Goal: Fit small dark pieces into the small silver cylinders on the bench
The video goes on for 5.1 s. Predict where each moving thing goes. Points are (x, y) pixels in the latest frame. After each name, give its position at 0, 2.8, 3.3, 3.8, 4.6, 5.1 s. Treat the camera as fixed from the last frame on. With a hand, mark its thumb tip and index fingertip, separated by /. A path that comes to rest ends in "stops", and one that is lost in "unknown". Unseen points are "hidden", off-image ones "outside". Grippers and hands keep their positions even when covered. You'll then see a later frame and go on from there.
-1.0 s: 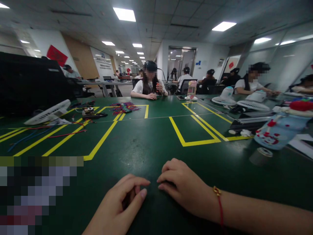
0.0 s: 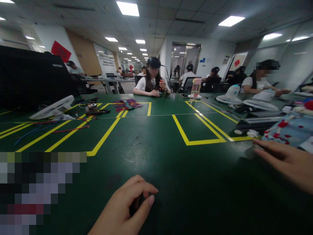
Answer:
small silver cylinder: (253, 151) hidden (228, 158) (171, 181) (231, 162) (293, 170)
small dark ring piece: hidden hidden hidden (169, 178) (162, 189) (162, 189)
left hand: (152, 194)/(158, 195) (139, 187)/(146, 191) (142, 185)/(149, 191) (166, 181)/(175, 176) (149, 175)/(155, 169) (148, 174)/(154, 172)

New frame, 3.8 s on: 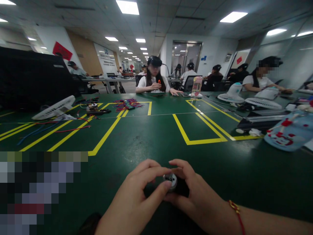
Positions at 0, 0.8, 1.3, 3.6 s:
small silver cylinder: (170, 182) (233, 162) (297, 171) hidden
small dark ring piece: (169, 178) (162, 189) (162, 189) hidden
left hand: (166, 182)/(175, 177) (149, 175)/(155, 169) (148, 174)/(154, 172) (149, 193)/(154, 196)
right hand: (169, 198)/(169, 164) (231, 169)/(229, 153) (232, 184)/(225, 161) unknown

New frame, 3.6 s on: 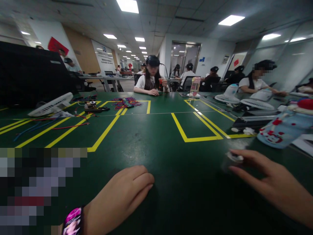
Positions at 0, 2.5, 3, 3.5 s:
small silver cylinder: hidden (262, 156) (231, 157) (209, 157)
left hand: (148, 185)/(154, 188) (140, 175)/(145, 176) (140, 176)/(145, 179) (141, 177)/(146, 180)

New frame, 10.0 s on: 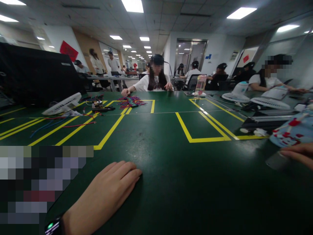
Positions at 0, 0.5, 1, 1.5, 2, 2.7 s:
small silver cylinder: (277, 160) (255, 157) (241, 155) (174, 171) (177, 173) (177, 173)
small dark ring piece: hidden hidden hidden (175, 167) (169, 178) hidden
left hand: (135, 179)/(143, 177) (135, 179)/(143, 176) (142, 177)/(150, 175) (174, 169)/(178, 167) (165, 178)/(169, 183) (157, 176)/(164, 182)

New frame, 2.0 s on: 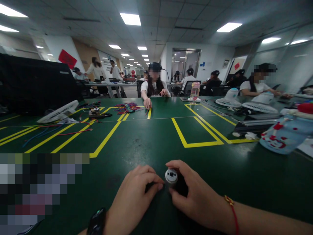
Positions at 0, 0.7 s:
left hand: (160, 184)/(164, 189) (152, 182)/(159, 188)

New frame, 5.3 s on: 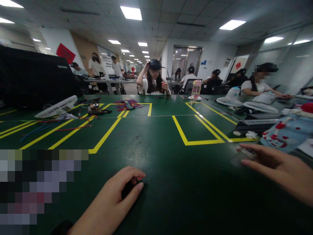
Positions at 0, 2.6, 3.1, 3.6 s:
small silver cylinder: (243, 157) (269, 160) (250, 158) (238, 157)

